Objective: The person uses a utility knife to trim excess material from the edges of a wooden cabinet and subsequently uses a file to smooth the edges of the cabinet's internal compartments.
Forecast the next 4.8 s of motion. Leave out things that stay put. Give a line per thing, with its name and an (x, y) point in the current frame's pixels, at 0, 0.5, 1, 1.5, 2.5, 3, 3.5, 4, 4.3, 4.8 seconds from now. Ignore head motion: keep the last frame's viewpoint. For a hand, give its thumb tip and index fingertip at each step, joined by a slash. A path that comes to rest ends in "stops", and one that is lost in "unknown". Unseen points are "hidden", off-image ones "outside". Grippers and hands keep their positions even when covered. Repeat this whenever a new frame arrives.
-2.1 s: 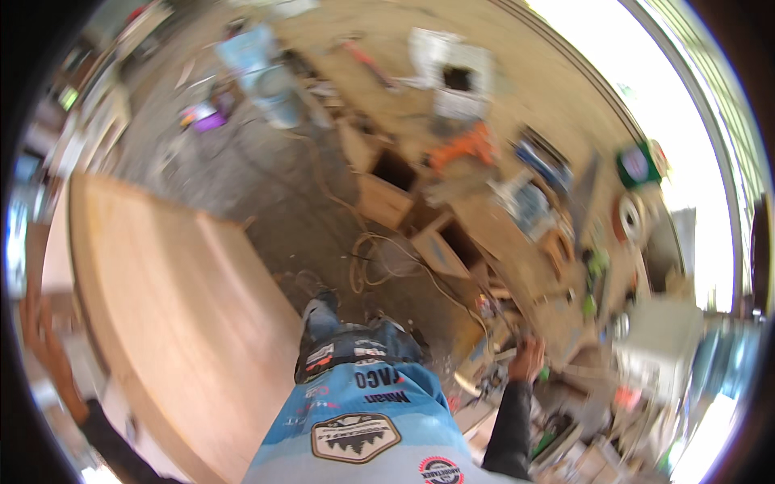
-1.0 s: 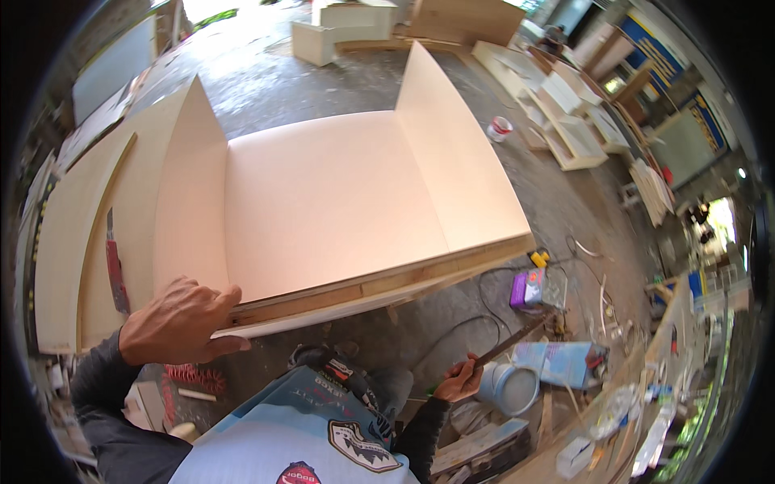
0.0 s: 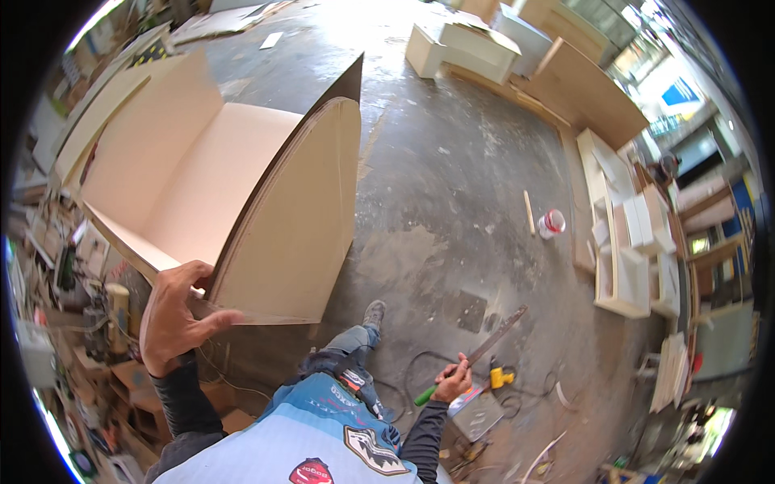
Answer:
flat metal file with green handle: (475, 356) (489, 235) (465, 161) (372, 83) (197, 179) (162, 248) (172, 263) (165, 288) (160, 282) (159, 319)
left hand: (233, 308)/(209, 281) (245, 305)/(219, 314) (265, 186)/(252, 228) (299, 107)/(314, 134) (339, 131)/(330, 142) (189, 275)/(172, 306) (180, 310)/(177, 326) (178, 340)/(183, 355) (174, 335)/(184, 345) (194, 359)/(190, 386)
right hand: (467, 361)/(458, 354) (492, 242)/(480, 244) (474, 161)/(463, 168) (389, 85)/(379, 94) (211, 158)/(198, 173) (172, 223)/(161, 246) (176, 237)/(168, 264) (166, 263)/(160, 288) (162, 257)/(155, 282) (153, 278)/(150, 305)

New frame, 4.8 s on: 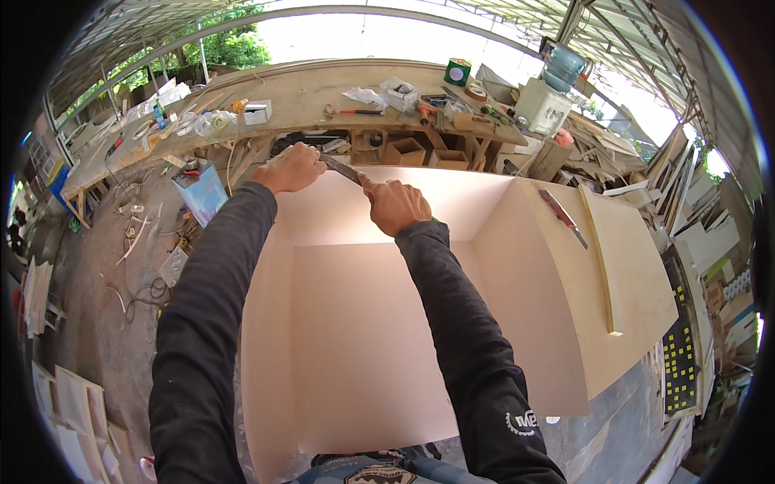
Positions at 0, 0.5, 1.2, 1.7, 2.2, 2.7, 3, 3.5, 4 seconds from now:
flat metal file with green handle: (361, 181) (376, 177) (416, 193) (434, 199) (461, 207) (484, 216) (481, 187) (490, 191) (498, 194)
left hand: (316, 177)/(318, 163) (335, 181)/(336, 158) (367, 188)/(365, 168) (391, 193)/(385, 172) (418, 194)/(411, 169) (443, 194)/(438, 170) (446, 177)/(441, 160) (459, 175)/(453, 156) (474, 179)/(468, 162)
right hand: (379, 197)/(369, 180) (397, 197)/(386, 180) (427, 205)/(413, 187) (449, 213)/(433, 194) (471, 220)/(460, 200) (491, 227)/(481, 208) (491, 204)/(481, 187) (501, 209)/(488, 188) (507, 210)/(499, 200)

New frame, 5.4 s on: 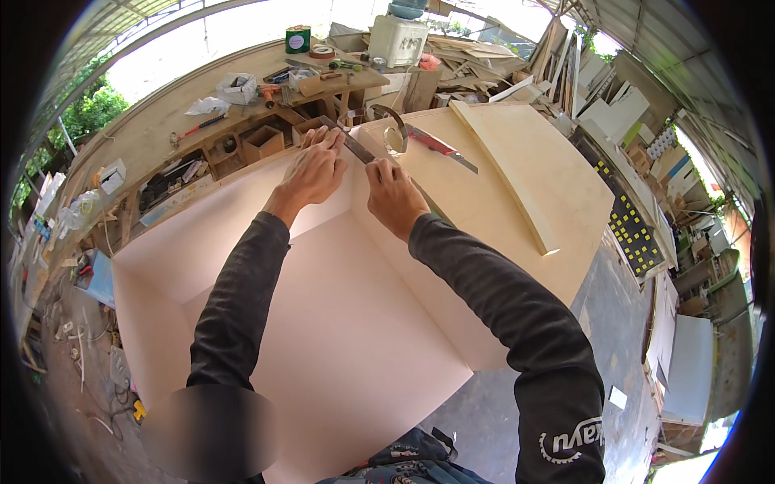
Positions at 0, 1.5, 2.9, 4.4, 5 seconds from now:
flat metal file with green handle: (371, 161) (357, 135) (347, 153) (558, 197) (406, 169)
left hand: (338, 157)/(338, 135) (335, 137)/(332, 114) (328, 140)/(318, 121) (326, 116)/(325, 116) (302, 133)/(303, 123)
right hand: (383, 192)/(387, 181) (351, 163)/(357, 154) (349, 191)/(354, 177) (569, 225)/(568, 208) (428, 209)/(419, 181)

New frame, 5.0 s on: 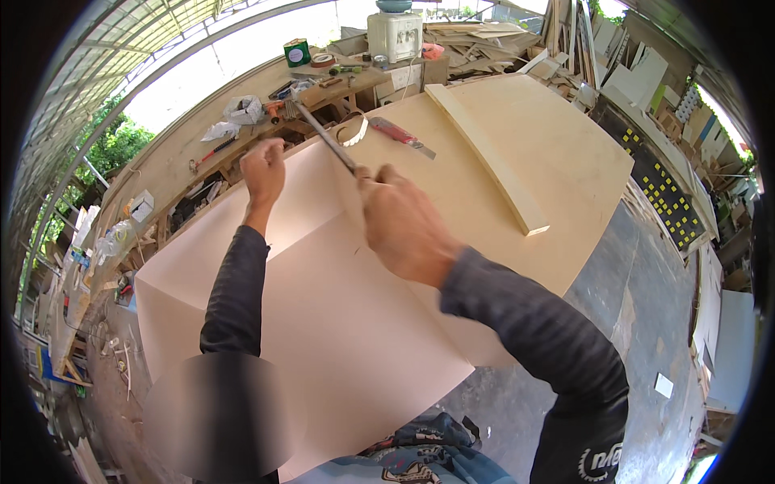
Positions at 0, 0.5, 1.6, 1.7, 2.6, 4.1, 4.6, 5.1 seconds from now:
flat metal file with green handle: (351, 167) (327, 187) (333, 159) (329, 164) (319, 203) (204, 264) (201, 262) (205, 309)
left hand: (281, 149)/(282, 140) (293, 159)/(292, 147) (312, 134)/(310, 121) (311, 138)/(309, 125) (248, 203)/(241, 187) (194, 299)/(185, 289) (193, 294)/(183, 282) (196, 334)/(185, 321)
right hand: (378, 202)/(371, 176) (335, 212)/(333, 182) (335, 180)/(339, 156) (337, 186)/(340, 161) (316, 217)/(321, 199) (207, 195)/(211, 193) (203, 187)/(207, 186) (199, 215)/(203, 214)

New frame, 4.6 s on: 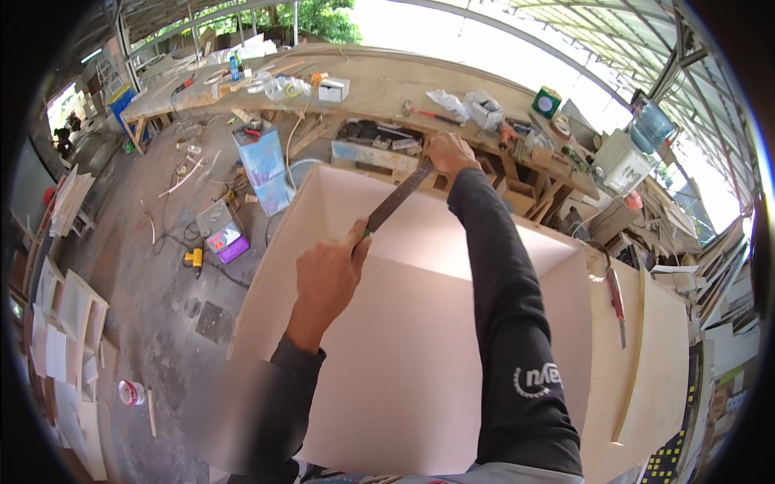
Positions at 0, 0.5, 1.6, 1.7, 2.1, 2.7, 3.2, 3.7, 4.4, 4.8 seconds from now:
flat metal file with green handle: (380, 215) (351, 261) (337, 230) (342, 224) (335, 237) (337, 220) (333, 220) (329, 218) (322, 229) (318, 238)
left hand: (365, 248)/(362, 225) (338, 290)/(334, 265) (326, 277)/(320, 255) (333, 263)/(327, 239) (323, 274)/(315, 249) (328, 253)/(318, 229) (324, 260)/(315, 236) (322, 258)/(313, 233) (315, 266)/(301, 239) (315, 276)/(300, 249)
right hand: (431, 152)/(432, 153) (411, 172)/(412, 173) (385, 157)/(385, 155) (390, 145)/(391, 145) (378, 148)/(383, 152) (368, 140)/(371, 139) (362, 142)/(364, 140) (360, 137)/(361, 137) (346, 141)/(349, 139) (342, 148)/(344, 145)

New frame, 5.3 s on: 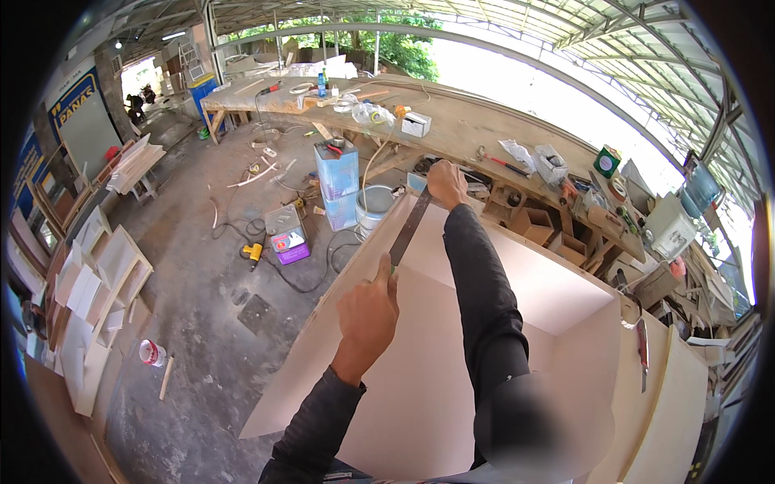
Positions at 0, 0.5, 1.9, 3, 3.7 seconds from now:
flat metal file with green handle: (400, 247) (394, 254) (250, 277) (431, 236) (447, 205)
left hand: (394, 277)/(385, 256) (391, 283)/(382, 264) (229, 343)/(234, 313) (431, 183)/(440, 190) (451, 156)/(449, 170)
right hand: (431, 174)/(432, 175) (423, 183)/(424, 181) (431, 216)/(421, 213) (420, 273)/(443, 242) (441, 227)/(454, 219)

